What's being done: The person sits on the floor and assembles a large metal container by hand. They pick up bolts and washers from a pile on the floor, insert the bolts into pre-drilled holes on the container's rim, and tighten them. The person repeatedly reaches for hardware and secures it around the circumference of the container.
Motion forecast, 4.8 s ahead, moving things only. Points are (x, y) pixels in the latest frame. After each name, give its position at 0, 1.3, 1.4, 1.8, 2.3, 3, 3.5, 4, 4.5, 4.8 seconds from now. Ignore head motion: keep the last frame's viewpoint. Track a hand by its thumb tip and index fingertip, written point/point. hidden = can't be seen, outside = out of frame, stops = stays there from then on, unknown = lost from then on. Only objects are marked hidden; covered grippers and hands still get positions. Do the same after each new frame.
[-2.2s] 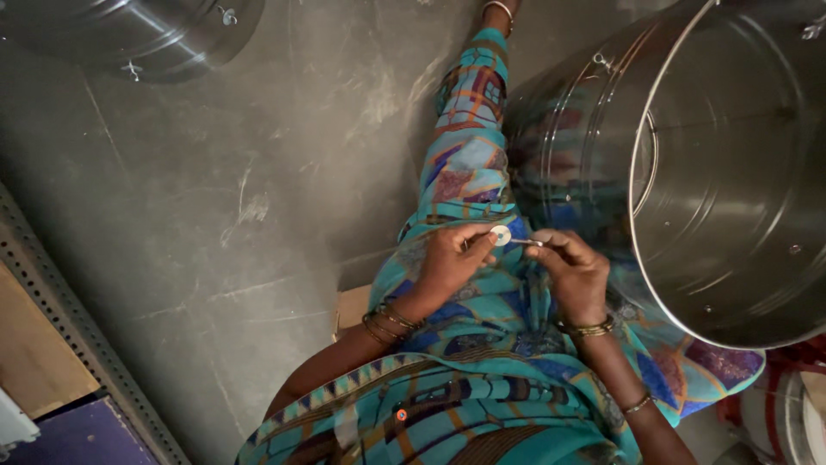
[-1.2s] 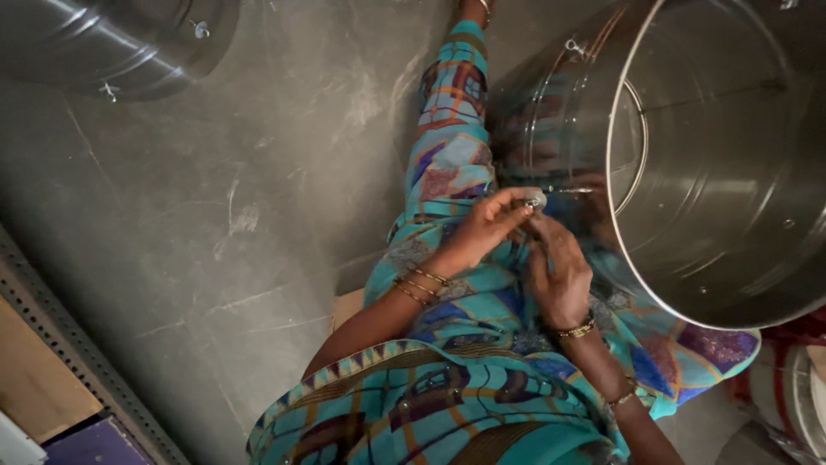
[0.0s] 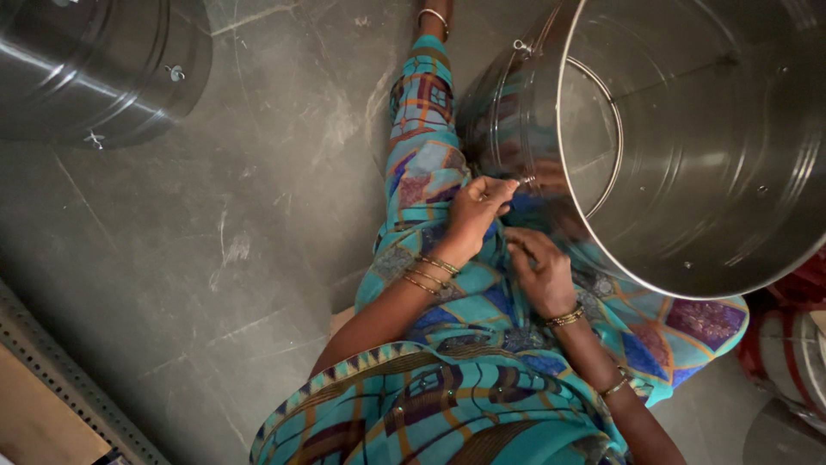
metal eye bolt: (523, 182) (518, 179) (519, 178) (519, 182) (508, 191) (508, 186) stops
metal wing nut: hidden (536, 232) (576, 223) (630, 147) (563, 145) hidden hidden hidden hidden hidden
right hand: (514, 245)/(510, 230) (551, 234)/(544, 227) (592, 228)/(590, 224) (644, 148)/(644, 137) (569, 149)/(560, 148) (531, 176)/(525, 171) (526, 173)/(519, 165) (528, 176)/(521, 169) (526, 171)/(518, 171) (521, 172)/(521, 172)

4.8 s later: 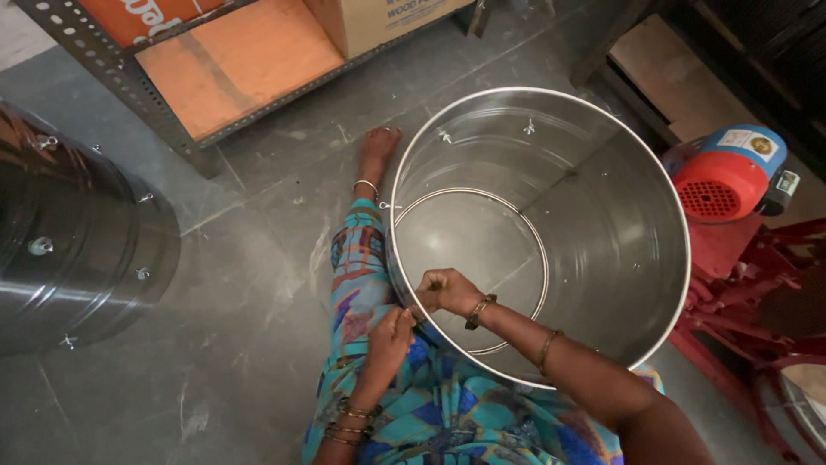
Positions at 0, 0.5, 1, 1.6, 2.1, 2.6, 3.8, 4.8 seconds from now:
metal wing nut: hidden hidden hidden (406, 295) (407, 301) (402, 308) (397, 305) (391, 305)
right hand: (418, 298)/(420, 298) (418, 299)/(410, 298) (411, 294)/(414, 305) (406, 295)/(414, 305) (403, 282)/(403, 294) (404, 274)/(402, 278) (399, 271)/(397, 283) (390, 302)/(399, 316)

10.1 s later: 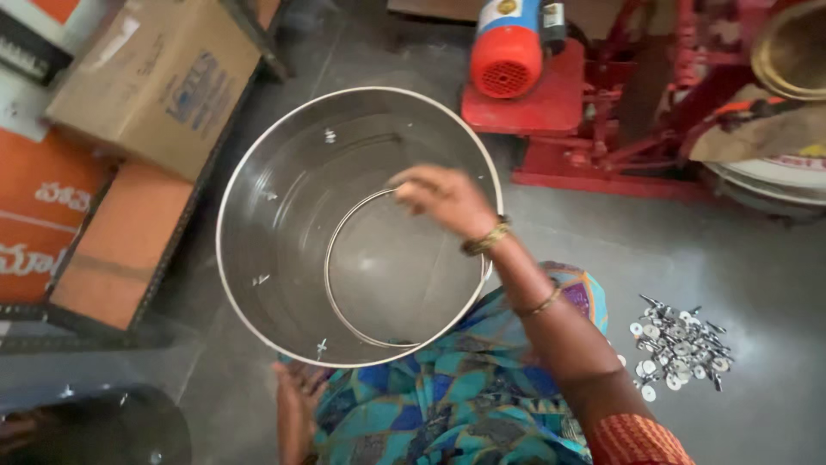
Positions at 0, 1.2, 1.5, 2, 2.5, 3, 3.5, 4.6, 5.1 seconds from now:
large steel drum: (357, 227) (384, 199) (380, 203) (372, 198) (368, 200) (372, 197) (370, 204) (372, 226) (366, 232)
dark round metal disc: (645, 97) (661, 71) (662, 88) (666, 84) (670, 105) (691, 115) (692, 100) hidden hidden
left hand: (277, 368)/(300, 357) (310, 312)/(294, 314) (307, 321)/(291, 320) (298, 327)/(280, 321) (298, 340)/(277, 335) (302, 346)/(280, 338) (305, 347)/(283, 339) (302, 384)/(277, 382) (283, 379)/(266, 381)
right hand: (403, 192)/(396, 187) (627, 122)/(648, 105) (661, 125)/(663, 122) (661, 127)/(668, 116) (680, 142)/(684, 138) (731, 140)/(746, 135) (698, 142)/(709, 132) (623, 63)/(635, 53) (628, 59)/(650, 61)

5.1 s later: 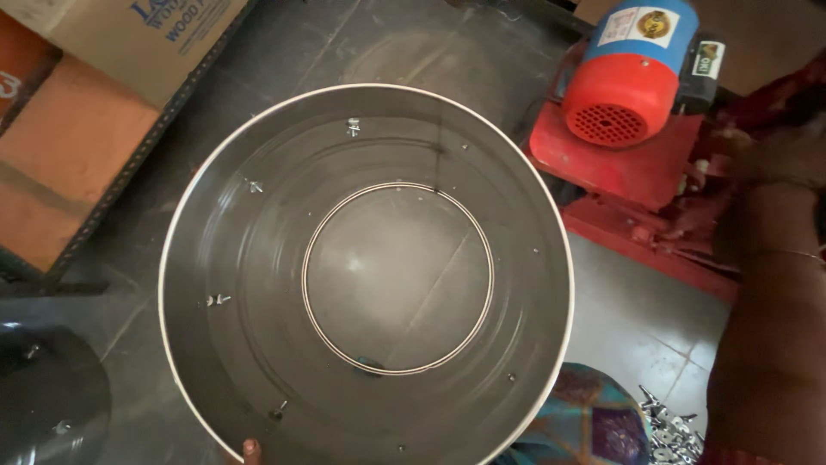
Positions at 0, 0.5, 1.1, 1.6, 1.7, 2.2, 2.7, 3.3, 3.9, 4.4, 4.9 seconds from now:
large steel drum: (366, 282) (340, 310) (363, 334) (356, 340) (356, 340) (356, 340) (356, 340) (356, 340) (356, 340) (367, 304) (338, 338)
metal eye bolt: (279, 411) (279, 411) (298, 425) (304, 437) (301, 442) (291, 441) (278, 452) (272, 457) (273, 459) outside outside
left hand: (248, 420)/(230, 411) (267, 415)/(244, 392) (301, 433)/(303, 410) (299, 426)/(317, 430) (296, 429)/(318, 434) (297, 426)/(317, 433) (292, 428)/(314, 436) (296, 423)/(316, 431) (299, 420)/(321, 424) outside/(303, 443) outside/(282, 457)
right hand: (739, 124)/(765, 132) (548, 253)/(561, 218) (327, 415)/(328, 389) (311, 419)/(320, 416) (308, 426)/(320, 420) (315, 419)/(319, 413) (314, 413)/(306, 417) (320, 408)/(311, 413) (318, 412)/(318, 407) (476, 315)/(499, 298) (500, 360)/(507, 368)

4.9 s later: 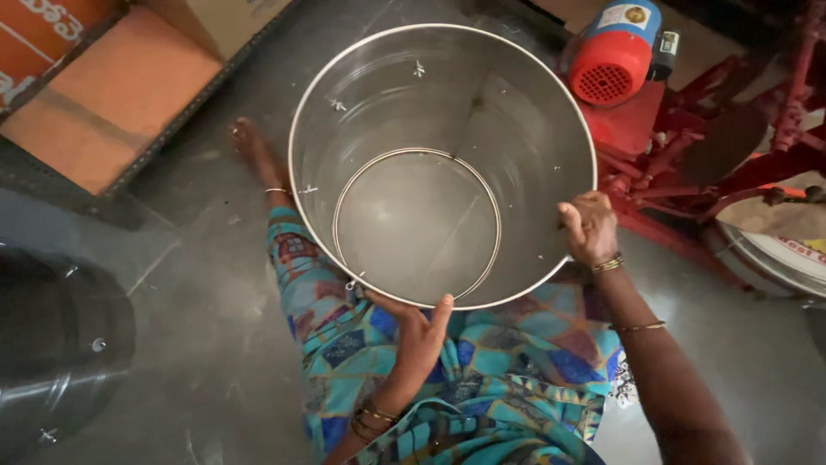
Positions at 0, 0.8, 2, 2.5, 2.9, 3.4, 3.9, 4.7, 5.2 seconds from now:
large steel drum: (443, 168) (445, 160) (445, 177) (428, 171) (416, 194) (423, 199) (444, 176) (430, 164) (406, 147)
left hand: (448, 298)/(370, 284) (344, 252)/(322, 207) (316, 219)/(313, 193) (434, 340)/(385, 303) (341, 289)/(310, 263) (354, 302)/(329, 267) (347, 299)/(324, 261) (361, 302)/(346, 265) (307, 269)/(341, 257)
right hand: (564, 205)/(563, 223) (456, 313)/(471, 294) (495, 309)/(516, 286) (505, 292)/(533, 280) (509, 295)/(535, 285) (521, 296)/(536, 280) (489, 298)/(510, 295) (601, 255)/(585, 262) (595, 366)/(591, 371)

